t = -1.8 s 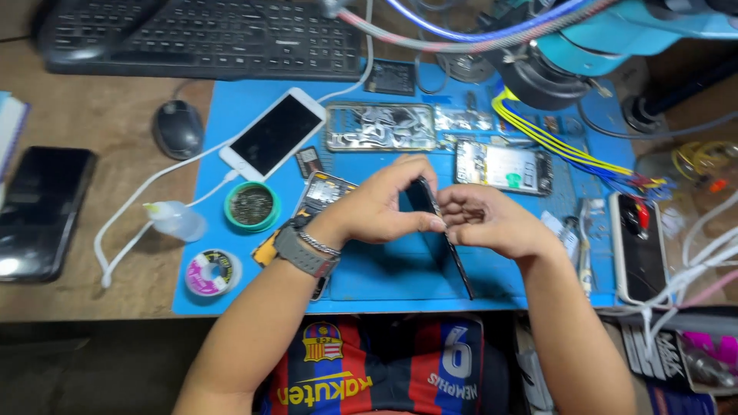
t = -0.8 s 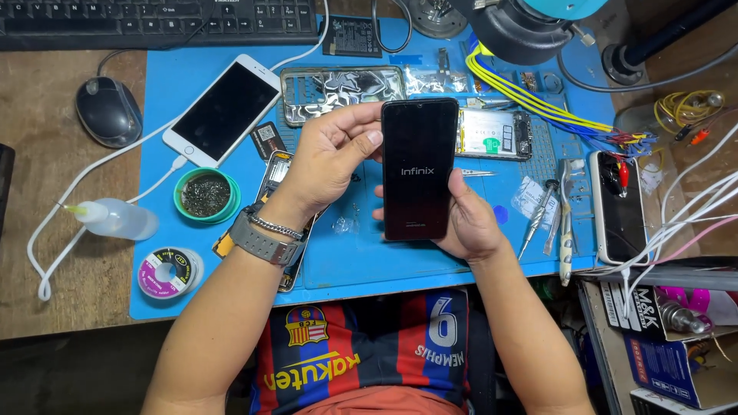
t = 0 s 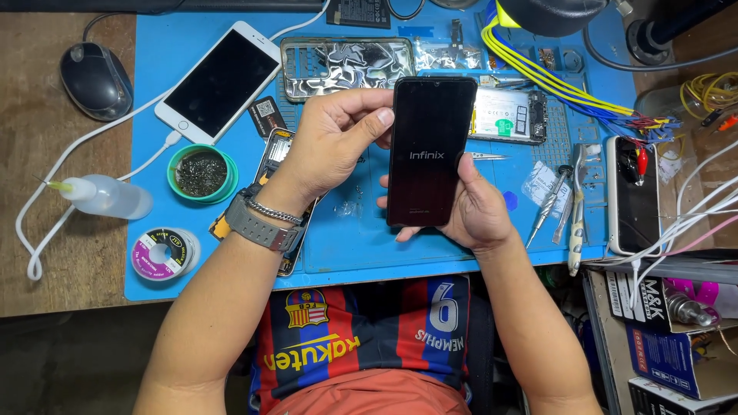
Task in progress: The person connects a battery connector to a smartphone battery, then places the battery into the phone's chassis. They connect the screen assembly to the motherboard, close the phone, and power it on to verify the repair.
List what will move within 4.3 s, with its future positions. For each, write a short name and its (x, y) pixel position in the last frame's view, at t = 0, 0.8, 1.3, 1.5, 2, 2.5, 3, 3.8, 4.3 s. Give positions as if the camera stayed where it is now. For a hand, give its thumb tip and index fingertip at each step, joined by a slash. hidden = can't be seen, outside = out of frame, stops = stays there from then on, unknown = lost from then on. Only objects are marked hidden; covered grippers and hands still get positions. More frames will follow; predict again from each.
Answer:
left hand: (392, 110)/(403, 90) (392, 119)/(405, 104) (395, 118)/(406, 102) (394, 118)/(407, 104) (395, 118)/(406, 102) (394, 118)/(406, 103) (395, 121)/(406, 106) (396, 127)/(409, 118) (397, 126)/(411, 116)

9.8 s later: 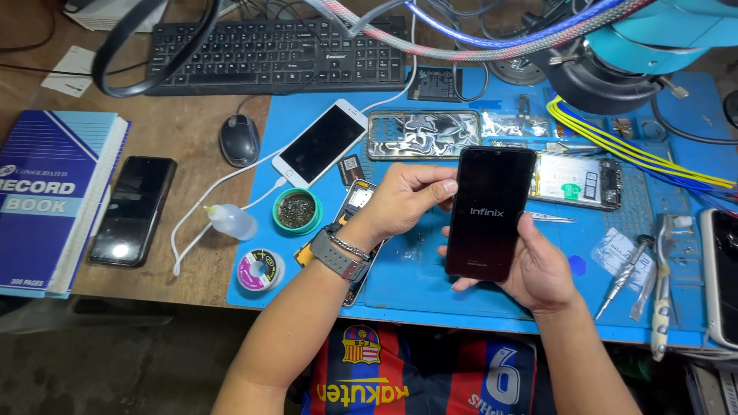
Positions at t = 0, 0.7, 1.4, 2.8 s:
black Infinix smartphone: (488, 213) (488, 213) (511, 206) (520, 204)
left hand: (457, 184)/(466, 170) (458, 184)/(470, 173) (432, 150)/(446, 145) (345, 199)/(341, 187)
right hand: (528, 208)/(462, 212) (527, 209)/(462, 212) (559, 206)/(487, 203) (571, 204)/(499, 200)

